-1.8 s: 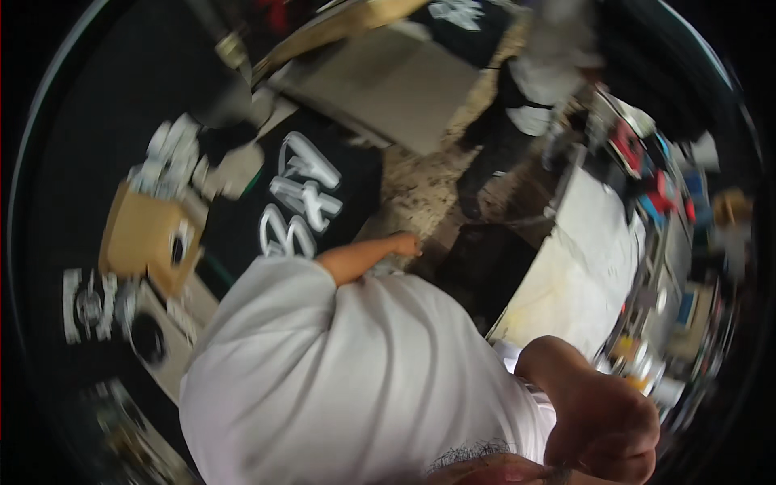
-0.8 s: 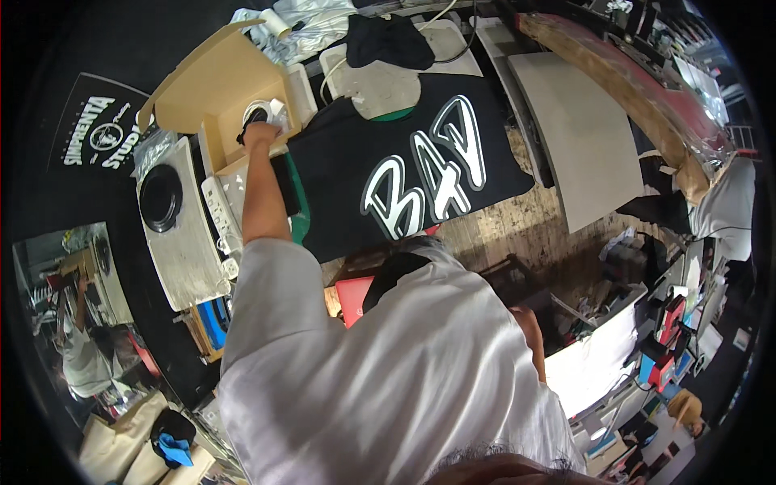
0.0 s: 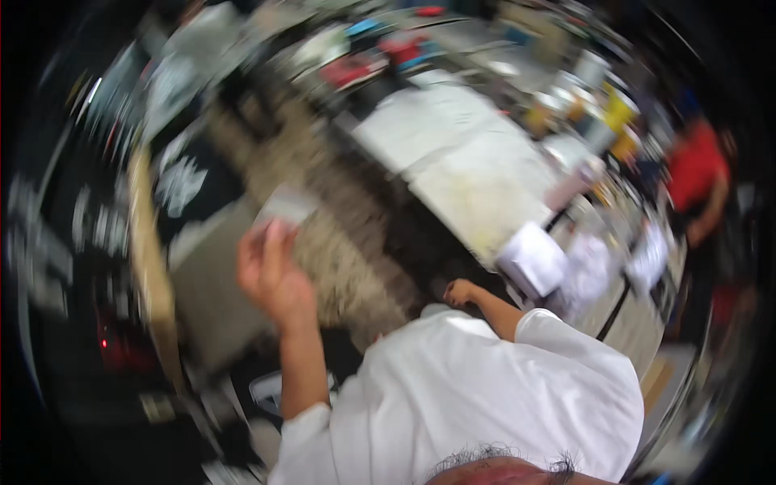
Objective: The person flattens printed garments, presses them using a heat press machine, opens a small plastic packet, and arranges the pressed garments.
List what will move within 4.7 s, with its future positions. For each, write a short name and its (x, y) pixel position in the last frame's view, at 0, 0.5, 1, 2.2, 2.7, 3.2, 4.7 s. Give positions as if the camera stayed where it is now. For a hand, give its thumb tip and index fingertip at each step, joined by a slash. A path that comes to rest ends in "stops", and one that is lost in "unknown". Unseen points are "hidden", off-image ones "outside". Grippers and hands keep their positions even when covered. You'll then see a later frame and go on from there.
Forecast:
small clear plastic packet: (285, 209) (444, 99) (544, 86) (413, 300) (412, 289) (403, 283) (397, 289)
left hand: (272, 229)/(267, 220) (434, 107)/(435, 108) (535, 90)/(536, 69) (414, 305)/(417, 296) (412, 278)/(410, 277) (404, 276)/(401, 274) (388, 280)/(387, 279)
right hand: (445, 299)/(445, 298) (455, 312)/(458, 312) (448, 298)/(452, 303) (417, 291)/(411, 285) (418, 281)/(418, 278) (411, 279)/(415, 277) (407, 273)/(407, 270)

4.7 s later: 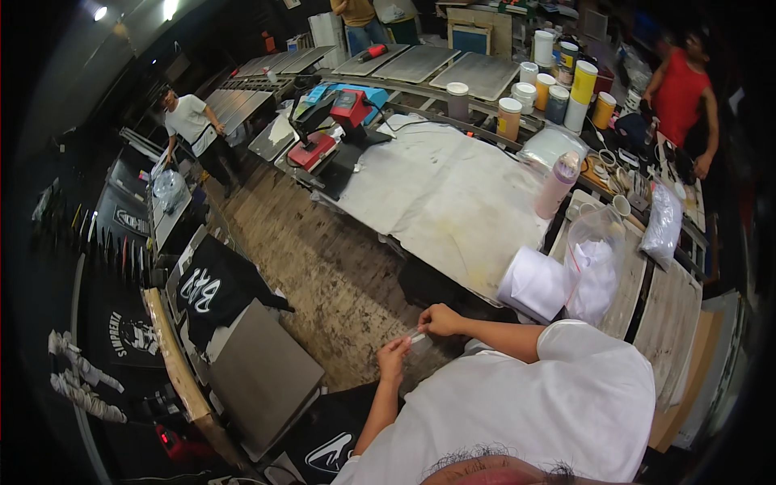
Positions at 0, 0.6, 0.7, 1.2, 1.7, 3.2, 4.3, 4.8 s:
small clear plastic packet: (417, 343) (416, 343) (417, 346) (316, 222) (208, 188) (431, 325) (419, 317) (388, 318)
left hand: (407, 337)/(407, 335) (405, 334)/(406, 334) (406, 334)/(408, 335) (303, 215)/(303, 215) (197, 187)/(191, 186) (421, 322)/(419, 323) (409, 317)/(410, 320) (380, 320)/(381, 323)
right hand: (421, 328)/(422, 323) (412, 331)/(416, 332) (414, 330)/(417, 331) (417, 291)/(420, 295) (481, 337)/(484, 333) (427, 322)/(425, 324) (424, 307)/(425, 309) (403, 299)/(403, 296)

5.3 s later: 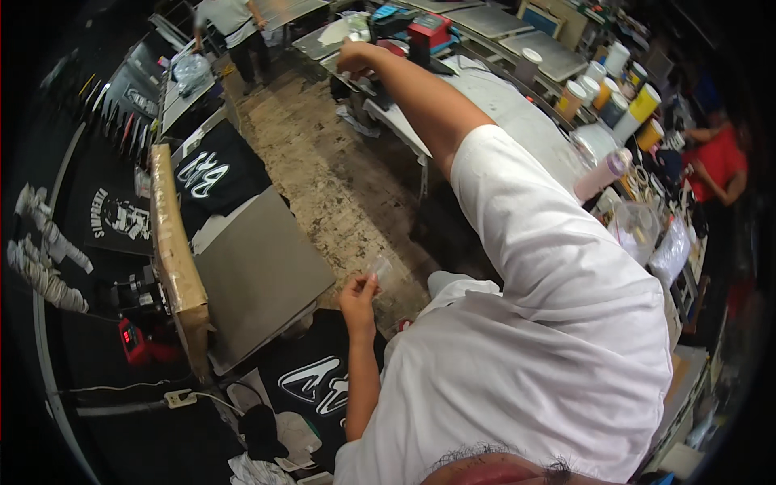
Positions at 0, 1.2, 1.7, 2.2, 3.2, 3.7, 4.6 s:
small clear plastic packet: (380, 270) (279, 108) (237, 130) (265, 92) (292, 49) (287, 58) (313, 62)
left hand: (372, 274)/(373, 276) (277, 110)/(277, 112) (235, 132)/(235, 133) (263, 92)/(262, 93) (290, 50)/(289, 50) (285, 58)/(285, 59) (310, 63)/(320, 59)
right hand: (337, 66)/(346, 51) (324, 108)/(319, 111) (335, 37)/(339, 39) (347, 18)/(355, 7) (346, 17)/(349, 14) (313, 60)/(316, 62) (320, 93)/(322, 98)

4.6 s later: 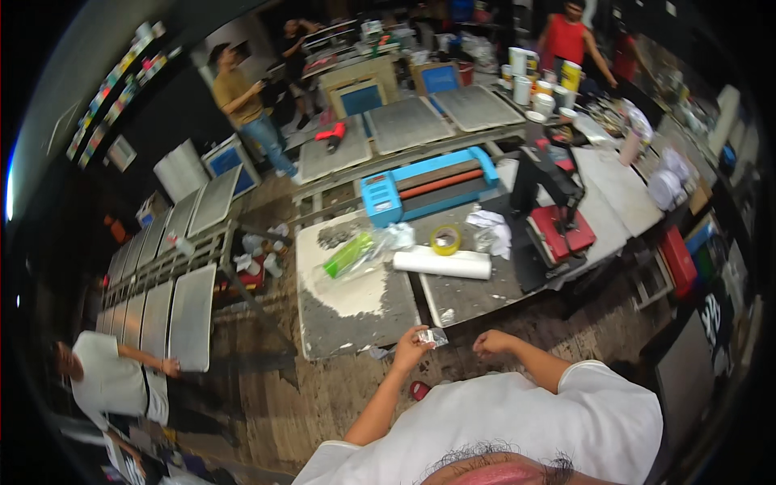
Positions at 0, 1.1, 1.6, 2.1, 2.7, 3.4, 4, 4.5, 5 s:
small clear plastic packet: (432, 337) (655, 233) (658, 205) (703, 241) hidden hidden hidden hidden hidden
black shirt with white BAD print: (709, 309) (709, 309) (709, 309) (709, 309) (709, 309) (709, 309) (709, 309) (564, 480) (576, 475)
left hand: (434, 342)/(428, 325) (656, 235)/(652, 219) (657, 207)/(655, 199) (640, 232)/(636, 232) (669, 231)/(665, 230) (690, 284)/(690, 289) (651, 383)/(647, 380) (585, 481)/(590, 473) (581, 483)/(591, 474)
right hand: (475, 346)/(476, 348) (663, 238)/(659, 238) (665, 206)/(662, 208) (707, 243)/(706, 244) (746, 233)/(743, 227) (703, 267)/(699, 272) (573, 399)/(571, 399) (559, 335)/(551, 334) (575, 306)/(575, 304)

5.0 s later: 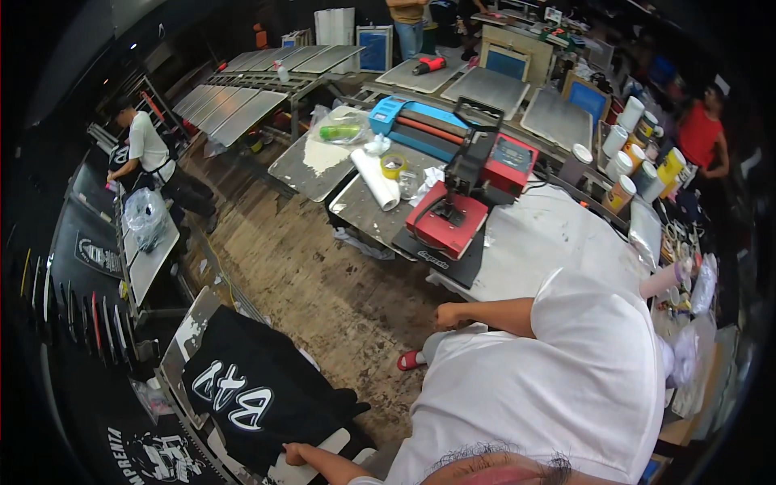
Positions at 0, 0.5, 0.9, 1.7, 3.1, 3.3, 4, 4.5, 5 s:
black shirt with white BAD print: (255, 390) (253, 390) (253, 392) (253, 391) (325, 358) (378, 364) (388, 393) (451, 339) (439, 348)
left hand: (280, 438)/(296, 449) (281, 434)/(292, 436) (276, 437)/(286, 440) (270, 445)/(281, 449) (314, 390)/(285, 365) (355, 406)/(325, 370) outside/(287, 451) (434, 354)/(425, 340) (434, 373)/(417, 376)
right hand: (436, 325)/(441, 325) (472, 327)/(477, 327) (468, 317)/(471, 318) (467, 317)/(470, 318) (434, 328)/(424, 313) (441, 330)/(426, 293) (469, 298)/(435, 284) (445, 340)/(418, 339) (427, 330)/(415, 327)

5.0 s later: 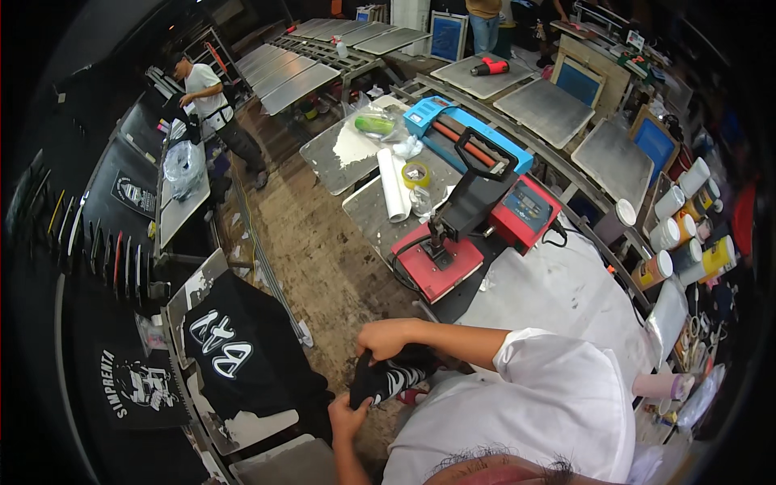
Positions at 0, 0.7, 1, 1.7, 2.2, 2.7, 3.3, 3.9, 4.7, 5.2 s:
black shirt with white BAD print: (388, 378) (368, 415) (371, 442) outside outside outside outside outside outside outside
left hand: (375, 398)/(361, 394) (382, 453)/(375, 453) (386, 482)/(384, 481) outside outside outside outside outside outside outside
right hand: (374, 362)/(366, 354) (343, 397)/(336, 388) (322, 407)/(310, 404) (298, 475)/(288, 461) outside/(217, 483) (267, 454)/(261, 455) (217, 467)/(217, 467) (230, 449)/(238, 450) (244, 385)/(242, 384) (314, 410)/(331, 422)

